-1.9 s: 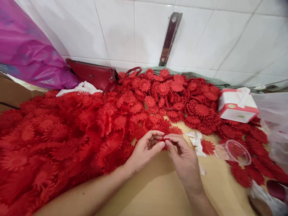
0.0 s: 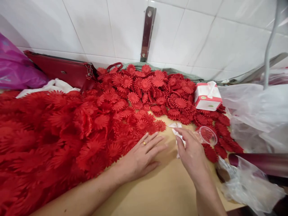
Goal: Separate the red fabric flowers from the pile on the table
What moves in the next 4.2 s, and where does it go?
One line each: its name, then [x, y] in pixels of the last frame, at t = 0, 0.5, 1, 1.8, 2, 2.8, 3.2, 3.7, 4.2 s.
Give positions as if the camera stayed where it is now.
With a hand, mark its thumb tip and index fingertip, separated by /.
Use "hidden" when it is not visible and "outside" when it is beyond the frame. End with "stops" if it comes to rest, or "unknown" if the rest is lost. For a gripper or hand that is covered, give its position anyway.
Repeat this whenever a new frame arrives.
stack of red fabric flowers: hidden hidden hidden hidden hidden hidden [155, 108] [155, 117] [162, 115]
bunch of red fabric flowers: hidden hidden hidden hidden hidden hidden hidden [138, 135] [141, 127]
left hand: [157, 161]/[168, 147] [150, 142]/[145, 127] [152, 152]/[156, 145] [140, 139]/[139, 126] [149, 151]/[148, 142] unknown
right hand: [176, 135]/[171, 128] [162, 131]/[157, 123] [142, 140]/[129, 138] [138, 123]/[133, 126] [141, 119]/[135, 121] [140, 115]/[135, 112] [157, 110]/[156, 109] [160, 114]/[158, 112] [169, 114]/[170, 110]

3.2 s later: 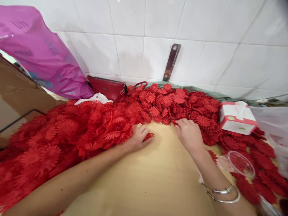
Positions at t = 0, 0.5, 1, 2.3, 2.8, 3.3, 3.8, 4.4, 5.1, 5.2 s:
small white tissue wad: [201, 179] [201, 179] [201, 179] [201, 179] [203, 178] [175, 131] [160, 132] [161, 131] [164, 134] [162, 133]
large crumpled white tissue: [200, 148] [200, 148] [200, 148] [200, 148] [200, 148] [200, 148] [200, 148] [200, 148] [194, 155] [187, 169]
stack of red fabric flowers: hidden hidden hidden [160, 143] [160, 143] [162, 132] [161, 136] [162, 131] [164, 133] [163, 134]
stack of red fabric flowers: [176, 122] [176, 132] [183, 131] hidden hidden hidden hidden hidden hidden hidden
bunch of red fabric flowers: hidden [159, 147] [161, 139] [196, 142] [174, 136] hidden hidden hidden hidden hidden
left hand: [153, 138]/[148, 136] [169, 149]/[167, 132] [164, 137]/[162, 136] [198, 139]/[194, 138] [178, 137]/[177, 136] [160, 131]/[161, 128] [163, 135]/[166, 131] [165, 134]/[166, 131] stops
right hand: [177, 125]/[176, 124] [182, 130]/[179, 128] [191, 131]/[191, 127] [171, 178]/[168, 166] [200, 178]/[200, 172] [175, 136]/[173, 130] [166, 137]/[161, 134] [166, 139]/[159, 133] [197, 159]/[196, 159] [191, 179]/[188, 175]

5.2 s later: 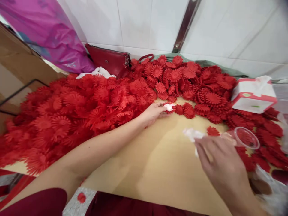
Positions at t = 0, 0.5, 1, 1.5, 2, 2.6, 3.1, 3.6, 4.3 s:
small white tissue wad: [169, 107] [167, 101] [166, 96] [193, 124] [165, 100] [164, 98] [174, 100] [181, 99] [180, 96]
large crumpled white tissue: [194, 136] [140, 125] [164, 139] [181, 148] [176, 107] [181, 105] hidden hidden [188, 106]
stack of red fabric flowers: [169, 109] [168, 102] [167, 98] [192, 130] [162, 103] [164, 103] [170, 106] [169, 105] [169, 109]
left hand: [171, 107]/[172, 105] [168, 102]/[170, 100] [166, 98]/[167, 95] [191, 126]/[191, 122] [163, 103]/[162, 99] [167, 102]/[164, 99] [172, 109]/[172, 104] [169, 107]/[169, 103] [170, 108]/[165, 106]
right hand: [195, 147]/[192, 144] [141, 132]/[136, 133] [173, 144]/[164, 142] [189, 165]/[176, 156] [179, 111]/[173, 111] [179, 103]/[176, 100] [173, 108]/[172, 105] [181, 105]/[179, 103] [176, 109]/[174, 105]

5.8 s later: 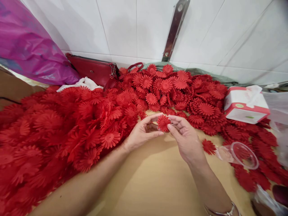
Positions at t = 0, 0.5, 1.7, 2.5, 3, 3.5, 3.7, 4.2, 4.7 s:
stack of red fabric flowers: [163, 123] [155, 125] [158, 125] [164, 127] [162, 127] [162, 127] [163, 126] [161, 126] [159, 125]
left hand: [165, 135]/[164, 117] [160, 124]/[156, 120] [160, 126]/[163, 121] [164, 132]/[163, 127] [161, 129]/[162, 126] [160, 129]/[162, 126] [161, 127]/[160, 120] [160, 126]/[160, 124] [161, 126]/[157, 121]
right hand: [167, 125]/[168, 117] [155, 133]/[161, 119] [158, 131]/[165, 119] [167, 125]/[167, 123] [166, 127]/[166, 125] [166, 127]/[165, 124] [167, 125]/[167, 124] [165, 127]/[164, 122] [163, 128]/[161, 125]

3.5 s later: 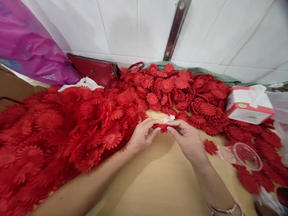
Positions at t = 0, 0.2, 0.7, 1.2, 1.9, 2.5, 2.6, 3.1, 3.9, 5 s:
stack of red fabric flowers: [162, 127] [164, 126] [162, 126] [160, 125] [159, 127] [160, 129] [160, 129] [160, 127] [153, 122] [161, 125]
stack of red fabric flowers: hidden hidden hidden hidden hidden hidden hidden hidden [175, 124] [168, 166]
left hand: [161, 129]/[163, 126] [162, 127]/[161, 120] [160, 126]/[161, 124] [161, 126]/[158, 121] [162, 126]/[158, 124] [164, 128]/[159, 127] [163, 128]/[158, 126] [159, 125]/[155, 125] [150, 119]/[146, 119] [164, 126]/[159, 127]
right hand: [167, 127]/[166, 124] [168, 125]/[168, 124] [166, 128]/[165, 122] [164, 128]/[162, 125] [164, 127]/[160, 127] [162, 129]/[162, 129] [161, 129]/[161, 130] [160, 128]/[162, 126] [180, 121]/[181, 123] [173, 123]/[168, 117]

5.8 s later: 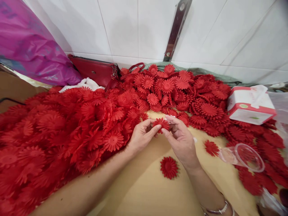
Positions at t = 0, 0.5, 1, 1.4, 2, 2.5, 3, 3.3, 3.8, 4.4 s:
red fabric flower: hidden hidden hidden [178, 118] [130, 139] [130, 139] [130, 139] hidden hidden hidden
left hand: [163, 125]/[161, 127] [161, 124]/[156, 132] [164, 128]/[161, 133] [159, 121]/[157, 126] [163, 126]/[160, 130] [164, 126]/[158, 131] [164, 127]/[162, 129] [165, 127]/[159, 131] [166, 127]/[159, 131] [166, 128]/[165, 128]
right hand: [163, 130]/[166, 116] [162, 130]/[159, 124] [168, 126]/[169, 127] [180, 120]/[182, 118] [166, 131]/[162, 119] [166, 127]/[165, 127] [173, 125]/[173, 115] [172, 127]/[170, 119] [175, 123]/[176, 125] [168, 130]/[164, 119]

